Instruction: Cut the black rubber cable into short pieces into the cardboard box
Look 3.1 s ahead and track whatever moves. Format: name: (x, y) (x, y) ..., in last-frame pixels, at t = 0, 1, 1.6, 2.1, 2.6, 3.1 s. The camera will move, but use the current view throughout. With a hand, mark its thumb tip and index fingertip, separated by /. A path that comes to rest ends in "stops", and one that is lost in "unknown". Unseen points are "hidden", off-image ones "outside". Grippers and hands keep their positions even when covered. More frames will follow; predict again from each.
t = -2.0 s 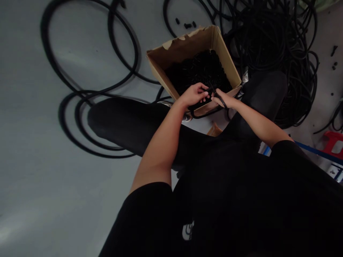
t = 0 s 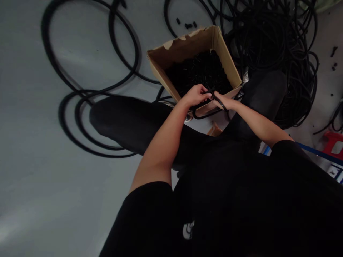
left hand: (213, 97)/(208, 92) (209, 93)/(206, 88) (207, 92)/(204, 88) (213, 95)/(208, 90) (214, 88)/(208, 84) (209, 93)/(205, 90)

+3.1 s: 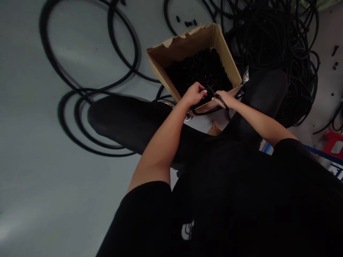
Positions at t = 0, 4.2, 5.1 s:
black-handled scissors: (215, 95) (214, 100) (211, 100)
long black rubber cable: (205, 90) hidden (188, 87)
right hand: (211, 100)/(215, 100) (201, 104)/(207, 101) (207, 105)/(209, 99)

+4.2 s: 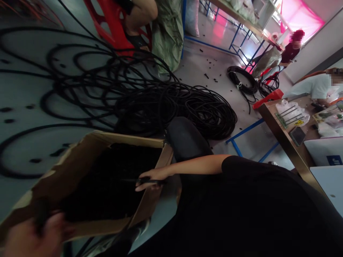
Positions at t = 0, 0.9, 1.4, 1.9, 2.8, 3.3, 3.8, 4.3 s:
black-handled scissors: (144, 181) (141, 185) (136, 182) (138, 181) (138, 185) (138, 183) stops
long black rubber cable: hidden (90, 212) (108, 196) (113, 197) (118, 198) (112, 195) (116, 193) (118, 193)
right hand: (131, 204)/(138, 190) (140, 194)/(139, 186) (129, 193)/(134, 185) (127, 190)/(135, 184) (127, 197)/(139, 189) (123, 197)/(137, 188) stops

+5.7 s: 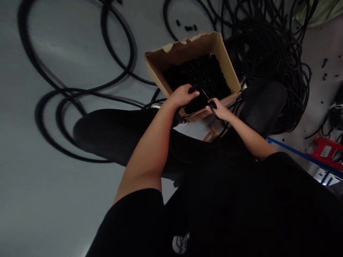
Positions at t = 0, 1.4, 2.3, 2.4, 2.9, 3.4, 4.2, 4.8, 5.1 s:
black-handled scissors: hidden (208, 93) (210, 102) (211, 104) stops
long black rubber cable: (193, 91) (188, 76) (195, 89) (199, 96) (202, 100) (201, 97) (196, 97) (201, 100) (201, 101)
left hand: (200, 95)/(196, 94) (197, 78)/(194, 82) (202, 92)/(200, 95) (205, 97)/(202, 101) (208, 101)/(205, 105) (206, 103)/(205, 99) (200, 102)/(197, 101) (204, 103)/(202, 104) (202, 104)/(202, 104)

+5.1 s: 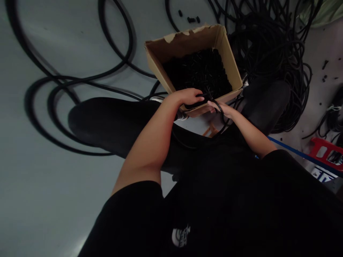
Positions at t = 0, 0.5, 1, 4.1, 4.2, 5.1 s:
left hand: (203, 99)/(203, 99) (203, 102)/(206, 100) (204, 103)/(206, 99) (208, 100)/(204, 99) (208, 100)/(204, 99) (203, 96)/(200, 89)

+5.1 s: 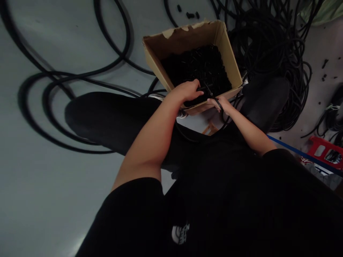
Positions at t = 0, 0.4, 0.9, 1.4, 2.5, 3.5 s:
left hand: (203, 93)/(199, 86) (203, 97)/(204, 92) (204, 95)/(204, 91) (203, 94)/(200, 89) (204, 95)/(205, 93) (199, 97)/(200, 95)
right hand: (202, 98)/(213, 103) (201, 100)/(210, 103) (203, 97)/(215, 103) (203, 102)/(214, 105) (204, 104)/(211, 106) (200, 107)/(212, 109)

